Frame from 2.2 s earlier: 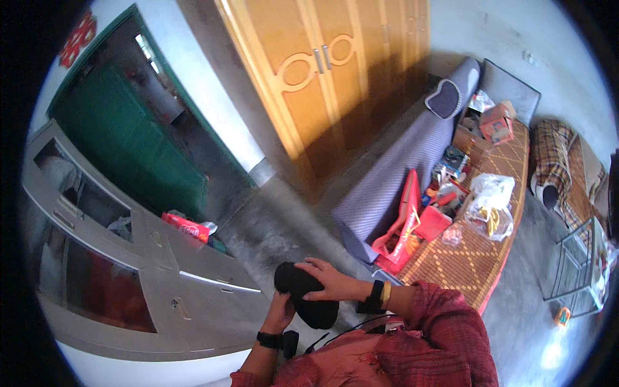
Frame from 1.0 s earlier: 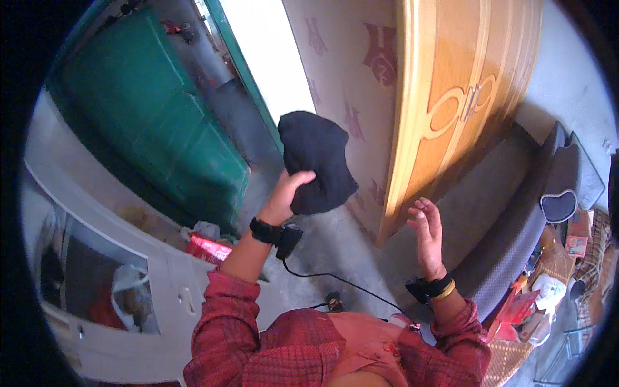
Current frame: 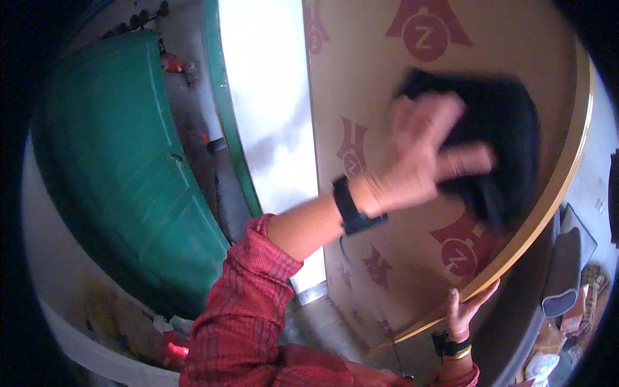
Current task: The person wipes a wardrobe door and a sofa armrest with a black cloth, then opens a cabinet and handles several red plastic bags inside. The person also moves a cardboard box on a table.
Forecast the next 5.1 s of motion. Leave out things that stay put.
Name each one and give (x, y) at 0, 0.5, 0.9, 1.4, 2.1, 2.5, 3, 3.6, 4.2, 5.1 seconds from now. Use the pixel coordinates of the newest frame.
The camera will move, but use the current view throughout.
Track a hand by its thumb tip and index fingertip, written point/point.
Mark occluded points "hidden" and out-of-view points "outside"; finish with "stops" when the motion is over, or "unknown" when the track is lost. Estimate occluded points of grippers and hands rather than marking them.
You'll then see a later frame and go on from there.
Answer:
black cloth: (481, 140) (328, 191) (377, 40) (412, 273) (415, 244) (433, 356) outside outside (525, 333) (534, 335)
left hand: (446, 163)/(471, 144) (338, 190)/(326, 182) (394, 82)/(364, 37) (403, 280)/(417, 284) (390, 262)/(415, 252) (418, 363)/(433, 356) outside (493, 375)/(487, 378) (520, 313)/(516, 318) (570, 277)/(577, 266)
right hand: (452, 291)/(495, 278) (462, 289)/(504, 281) (455, 289)/(498, 279) (449, 288)/(489, 271) (441, 292)/(480, 280) (448, 377)/(449, 369) outside outside (517, 337)/(529, 333) (531, 339)/(538, 340)

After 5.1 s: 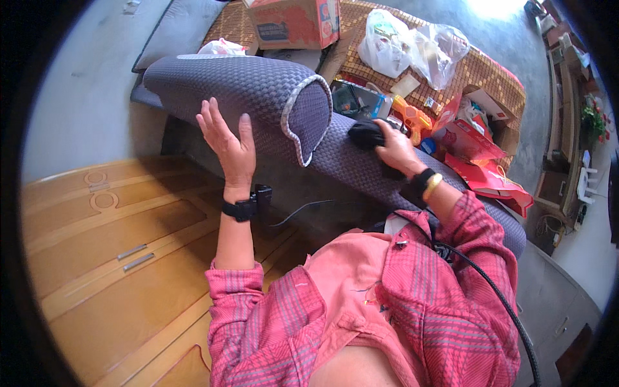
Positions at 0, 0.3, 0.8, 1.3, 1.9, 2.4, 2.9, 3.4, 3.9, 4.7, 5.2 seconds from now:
black cloth: (370, 139) (343, 145) (360, 157) (328, 93) (189, 154) (395, 171) (340, 163) (375, 195) (248, 155) (170, 88) (159, 105)
purple-gray sofa headrest cushion: (242, 99) (242, 96) (229, 98) (204, 138) (198, 143) (208, 149) (214, 158) (203, 156) (173, 129) (171, 110) (130, 124)
left hand: (248, 116)/(213, 98) (232, 83)/(222, 65) (247, 81)/(242, 63) (215, 170)/(212, 166) (225, 191)/(220, 187) (217, 183)/(206, 170) (200, 176)/(195, 161) (206, 164)/(200, 151) (190, 147)/(187, 136) (154, 72)/(164, 64) (148, 112)/(158, 94)
right hand: (380, 146)/(378, 121) (364, 165)/(355, 133) (368, 181)/(373, 151) (325, 117)/(345, 75) (218, 168)/(188, 159) (405, 190)/(407, 159) (347, 189)/(349, 162) (377, 225)/(396, 195) (245, 171)/(259, 147) (160, 107)/(178, 81) (157, 119)/(162, 100)

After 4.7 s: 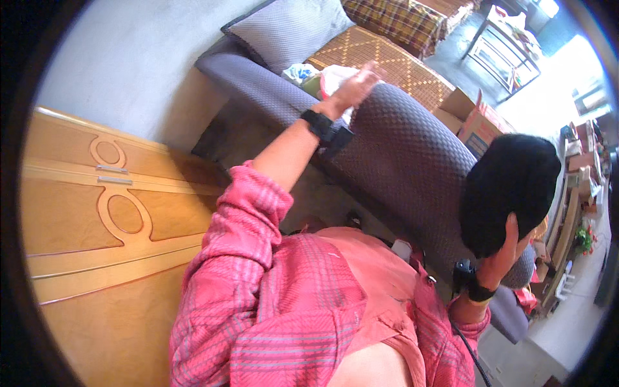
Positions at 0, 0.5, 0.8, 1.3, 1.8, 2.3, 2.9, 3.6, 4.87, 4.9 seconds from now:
black cloth: (509, 192) (378, 136) (277, 103) (291, 88) (353, 100) (335, 131) (242, 52) (272, 119) (276, 185) (277, 189)
purple-gray sofa headrest cushion: (426, 174) (379, 145) (358, 125) (405, 160) (395, 210) (397, 212) (393, 228) (422, 257) (396, 229) (400, 228)
left hand: (382, 76)/(380, 71) (338, 123)/(349, 103) (260, 98)/(290, 99) (280, 94)/(282, 80) (342, 103)/(351, 86) (326, 143)/(344, 138) (235, 61)/(239, 44) (263, 126)/(276, 122) (269, 173)/(291, 184) (269, 176)/(291, 187)
right hand: (512, 216)/(525, 202) (374, 157)/(397, 138) (282, 121)/(297, 97) (410, 129)/(421, 122) (357, 210)/(358, 212) (352, 213)/(355, 214) (398, 229)/(410, 223) (432, 267)/(444, 264) (322, 195)/(343, 199) (326, 192)/(348, 195)

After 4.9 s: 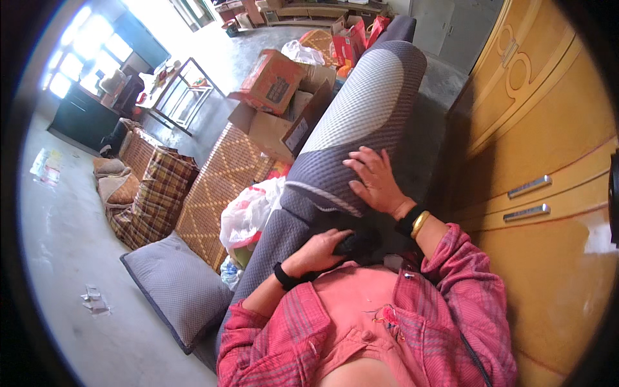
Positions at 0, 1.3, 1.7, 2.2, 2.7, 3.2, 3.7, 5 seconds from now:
black cloth: (357, 244) (591, 113) (522, 288) hidden outside hidden hidden hidden
purple-gray sofa headrest cushion: (360, 124) (362, 61) stops
left hand: (345, 256)/(352, 230) (577, 129)/(587, 107) (514, 277)/(528, 305) unknown
right hand: (348, 182)/(346, 161) (439, 174)/(448, 151) (424, 240)/(438, 226) (377, 328)/(394, 325) (350, 362)/(367, 366) outside outside outside

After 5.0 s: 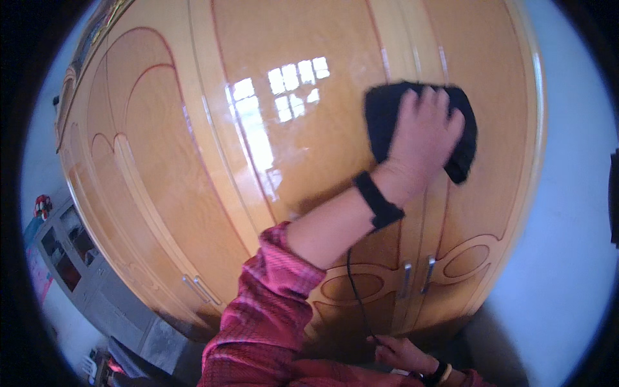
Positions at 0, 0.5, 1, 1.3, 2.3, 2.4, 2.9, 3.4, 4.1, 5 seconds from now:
black cloth: (421, 128) (303, 253) (314, 301) (198, 194) (141, 217) (135, 229) (177, 294) (128, 234) (119, 240) (122, 266)
left hand: (444, 133)/(450, 116) (315, 266)/(326, 252) (323, 314)/(334, 306) (201, 209)/(201, 189) (144, 233)/(133, 216) (141, 244)/(128, 228) (179, 298)/(168, 287) (132, 243)/(122, 233) (118, 245)/(115, 236) (124, 271)/(117, 265)
right hand: (379, 351)/(371, 339) (314, 368)/(311, 357) (300, 386)/(303, 377) (295, 362)/(292, 349) (243, 354)/(238, 342) (230, 354)/(226, 342) (200, 349)/(203, 341) (197, 331)/(196, 326) (166, 326)/(167, 321) (146, 316)/(143, 316)

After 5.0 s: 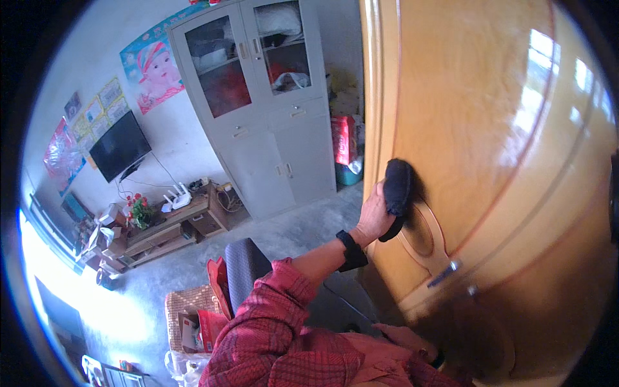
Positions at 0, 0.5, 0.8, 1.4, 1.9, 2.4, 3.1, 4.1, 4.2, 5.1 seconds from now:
black cloth: (397, 193) (374, 218) (336, 208) (301, 161) (252, 95) (280, 121) (324, 51) (303, 81) (302, 93) (298, 151)
left hand: (395, 207)/(383, 180) (363, 223)/(373, 206) (330, 213)/(335, 201) (298, 163)/(299, 151) (251, 104)/(245, 91) (273, 124)/(275, 116) (267, 113)/(268, 112) (246, 95)/(244, 95) (246, 105)/(245, 106) (271, 168)/(273, 171)
right hand: (381, 341)/(373, 326) (364, 292)/(356, 279) (345, 255)/(339, 244) (307, 201)/(308, 195) (306, 157)/(304, 154) (292, 140)/(293, 136) (319, 61)/(324, 54) (312, 84)/(306, 73) (311, 96)/(304, 85) (311, 149)/(298, 142)

